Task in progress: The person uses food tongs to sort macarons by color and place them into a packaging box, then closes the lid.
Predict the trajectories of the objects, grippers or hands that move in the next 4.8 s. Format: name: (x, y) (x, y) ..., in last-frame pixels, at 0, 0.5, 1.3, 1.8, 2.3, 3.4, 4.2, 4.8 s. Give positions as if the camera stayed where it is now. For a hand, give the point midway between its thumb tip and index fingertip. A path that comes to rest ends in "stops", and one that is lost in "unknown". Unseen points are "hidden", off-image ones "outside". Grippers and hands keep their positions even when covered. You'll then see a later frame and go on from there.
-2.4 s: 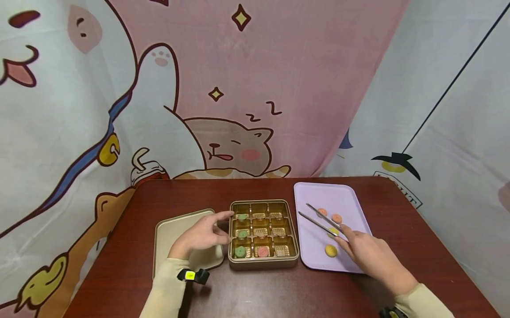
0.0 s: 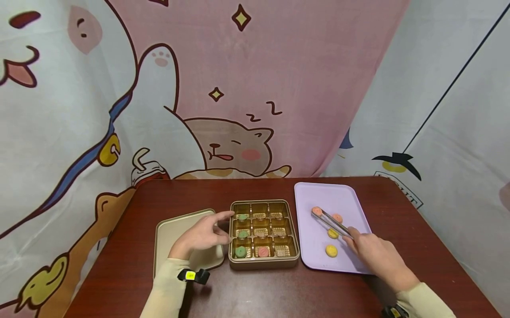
metal food tongs: (336, 225) (333, 222) (315, 226) (301, 230) (288, 235) (287, 234) (298, 232) (315, 223)
pink macaron: (317, 211) (312, 207) (292, 211) (278, 216) (265, 222) (262, 233) stops
right hand: (354, 240) (350, 236) (334, 239) (321, 241) (308, 244) (306, 244) (316, 241) (332, 236)

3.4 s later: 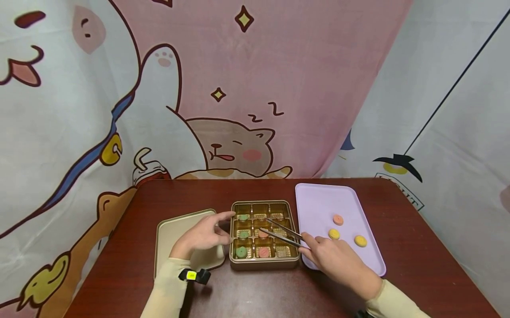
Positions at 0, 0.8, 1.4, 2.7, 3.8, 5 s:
metal food tongs: (288, 235) (299, 232) (316, 223) (352, 229) (356, 235) (346, 227)
pink macaron: (338, 219) (338, 219) (338, 219) (338, 219) (339, 219) (326, 209)
right hand: (307, 245) (317, 242) (333, 237) (371, 248) (375, 253) (363, 243)

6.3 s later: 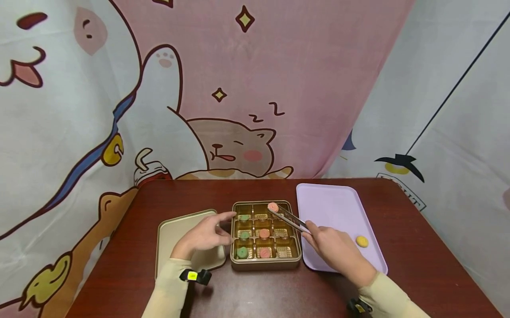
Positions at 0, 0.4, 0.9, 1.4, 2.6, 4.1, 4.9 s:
metal food tongs: (293, 222) (286, 221) (286, 220) (290, 222) (326, 224) (355, 251) (357, 252)
pink macaron: (273, 207) (264, 208) (262, 217) stops
right hand: (312, 233) (303, 231) (304, 230) (308, 232) (343, 237) (373, 265) (374, 265)

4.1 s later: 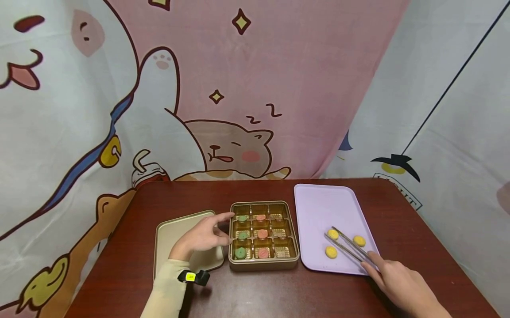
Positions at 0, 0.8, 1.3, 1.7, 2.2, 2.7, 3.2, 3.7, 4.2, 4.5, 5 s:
metal food tongs: (352, 251) (354, 251) (353, 248) (344, 242) (327, 242) (317, 253) (312, 258) (312, 257) (314, 258) (317, 256) (332, 255)
yellow macaron: (333, 234) (334, 232) (330, 228) (322, 223) (305, 225) (292, 236) (285, 243) (282, 253) stops
right hand: (370, 264) (371, 264) (370, 261) (362, 256) (346, 254) (336, 261) (331, 268) (332, 267) (335, 269) (339, 269) (353, 269)

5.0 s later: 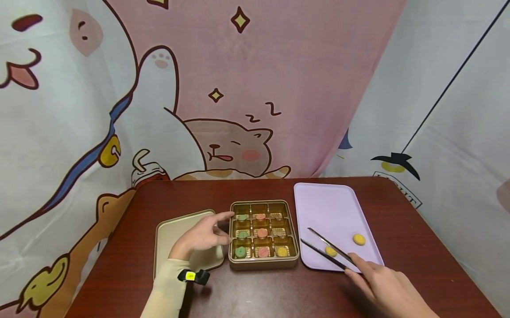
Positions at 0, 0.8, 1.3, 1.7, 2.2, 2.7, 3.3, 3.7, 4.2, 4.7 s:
metal food tongs: (332, 254) (352, 261) (355, 266) (356, 266) (354, 266) (350, 260) (340, 252) (323, 243) (308, 239) (309, 237)
yellow macaron: (331, 251) (331, 251) (331, 251) (332, 250) (330, 248) (326, 241) (315, 232) (297, 226) (283, 225) (278, 232)
right hand: (353, 268) (372, 281) (377, 288) (377, 287) (374, 285) (369, 277) (357, 264) (341, 254) (326, 248) (328, 246)

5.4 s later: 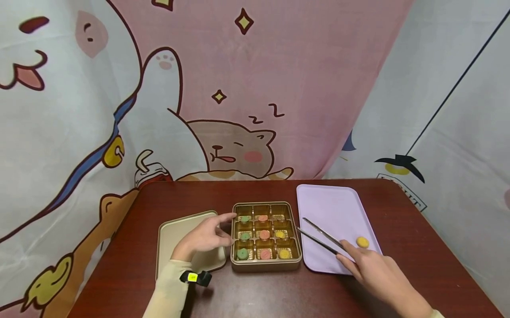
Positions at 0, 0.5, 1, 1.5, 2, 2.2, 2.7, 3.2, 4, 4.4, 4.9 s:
metal food tongs: (327, 241) (343, 244) (359, 248) (374, 254) (382, 259) (383, 260) (382, 260) (382, 260) (370, 250) (358, 244) (335, 235)
yellow macaron: (363, 242) (363, 242) (363, 242) (363, 242) (363, 242) (362, 241) (361, 241) (360, 240) (349, 230) (337, 225) (314, 216)
right hand: (345, 252) (363, 258) (379, 263) (392, 271) (401, 281) (402, 282) (403, 284) (401, 284) (389, 270) (377, 261) (353, 250)

